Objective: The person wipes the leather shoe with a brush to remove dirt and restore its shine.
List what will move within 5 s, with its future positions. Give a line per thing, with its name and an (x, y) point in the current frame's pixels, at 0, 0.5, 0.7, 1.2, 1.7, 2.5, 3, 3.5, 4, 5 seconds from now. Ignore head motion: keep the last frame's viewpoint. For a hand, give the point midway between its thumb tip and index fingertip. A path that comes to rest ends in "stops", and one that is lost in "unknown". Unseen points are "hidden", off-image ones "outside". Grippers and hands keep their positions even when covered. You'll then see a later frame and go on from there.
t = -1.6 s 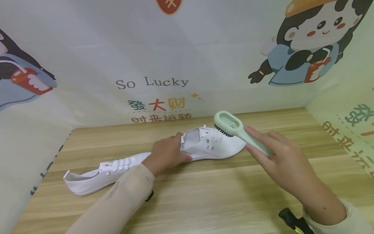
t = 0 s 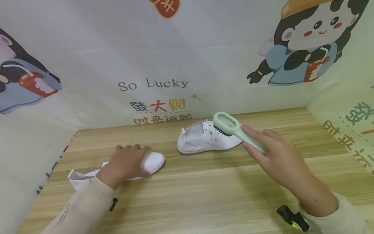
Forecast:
pale green shoe brush: (240, 133) (241, 134) (240, 134) (241, 133) (241, 134) (240, 134) (236, 136) (233, 138) stops
white leather shoe: (116, 170) (117, 172) (127, 173) (163, 181) (191, 181) (206, 181) (209, 180) (205, 181) (207, 179) (211, 172)
left hand: (149, 158) (149, 163) (157, 167) (187, 177) (210, 180) (225, 179) (200, 174) (180, 175) (178, 178) (178, 163)
right hand: (235, 135) (234, 135) (234, 136) (235, 135) (234, 135) (234, 136) (231, 139) stops

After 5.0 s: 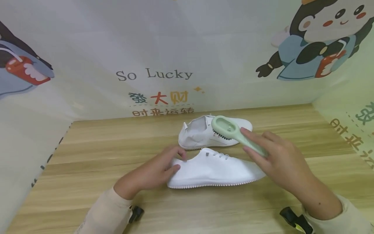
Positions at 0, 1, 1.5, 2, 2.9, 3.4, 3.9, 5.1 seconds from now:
pale green shoe brush: (239, 136) (210, 171) (208, 171) (226, 167) (225, 167) (206, 174) (217, 171) (206, 176)
left hand: (179, 160) (180, 168) (180, 170) stops
right hand: (235, 139) (206, 169) (202, 172) (220, 165) (222, 165) (205, 175) (216, 170) (206, 176)

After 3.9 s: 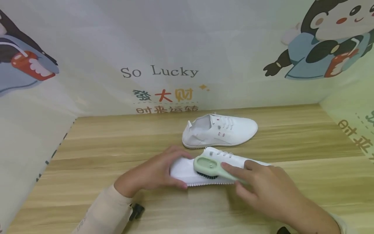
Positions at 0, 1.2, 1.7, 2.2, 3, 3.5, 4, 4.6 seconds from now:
pale green shoe brush: (222, 171) (210, 176) (219, 173) (234, 170) (221, 174) (222, 172) (230, 171) (227, 172)
right hand: (221, 170) (211, 176) (218, 172) (233, 168) (220, 172) (222, 171) (229, 168) (227, 170)

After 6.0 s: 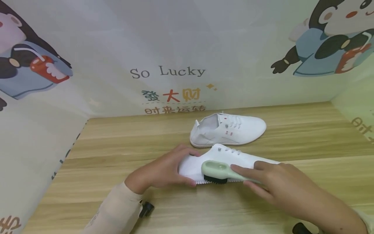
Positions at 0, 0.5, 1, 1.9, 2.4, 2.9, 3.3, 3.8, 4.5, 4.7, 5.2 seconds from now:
pale green shoe brush: (231, 173) (230, 174) (233, 171) (245, 162) (264, 157) (264, 155) (259, 154) (262, 154) (267, 151) (264, 154) (262, 163)
white leather shoe: (226, 164) (227, 163) (226, 163) (223, 165) (221, 163) (221, 163) (220, 163) (220, 164) (215, 160) (215, 165) (217, 174)
left hand: (193, 167) (194, 166) (194, 166) (192, 167) (189, 166) (189, 167) (189, 167) (189, 169) (180, 165) (179, 168) (183, 167)
right hand: (230, 172) (227, 173) (231, 170) (245, 162) (261, 157) (259, 155) (254, 156) (251, 151) (255, 146) (254, 150) (251, 158)

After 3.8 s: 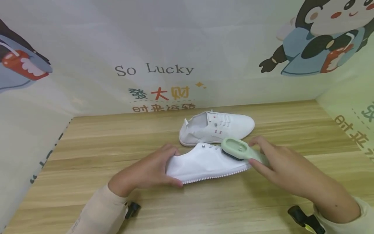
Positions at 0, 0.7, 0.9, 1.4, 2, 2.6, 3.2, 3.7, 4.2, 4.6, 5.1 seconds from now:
pale green shoe brush: (250, 153) (254, 149) (252, 153) (250, 162) (255, 170) (250, 176) (250, 167) (251, 168) (245, 167) stops
white leather shoe: (209, 163) (204, 159) (204, 164) (206, 173) (205, 174) (200, 173) (200, 171) stops
left hand: (177, 169) (168, 164) (168, 168) (172, 167) (174, 171) (171, 169) (168, 168) stops
right hand: (238, 150) (243, 145) (242, 149) (239, 157) (238, 163) (233, 170) (236, 164) (240, 165) (234, 167) (240, 169) (236, 168)

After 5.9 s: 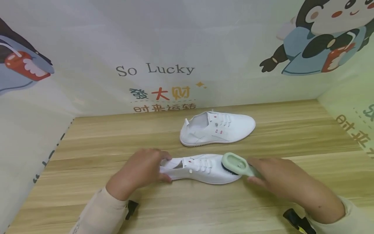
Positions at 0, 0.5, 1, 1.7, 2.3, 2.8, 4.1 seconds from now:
pale green shoe brush: (248, 170) (255, 174) (258, 174) (252, 178) (254, 177) (254, 173) (249, 164)
right hand: (238, 171) (245, 175) (247, 176) (243, 178) (244, 178) (244, 175) (238, 165)

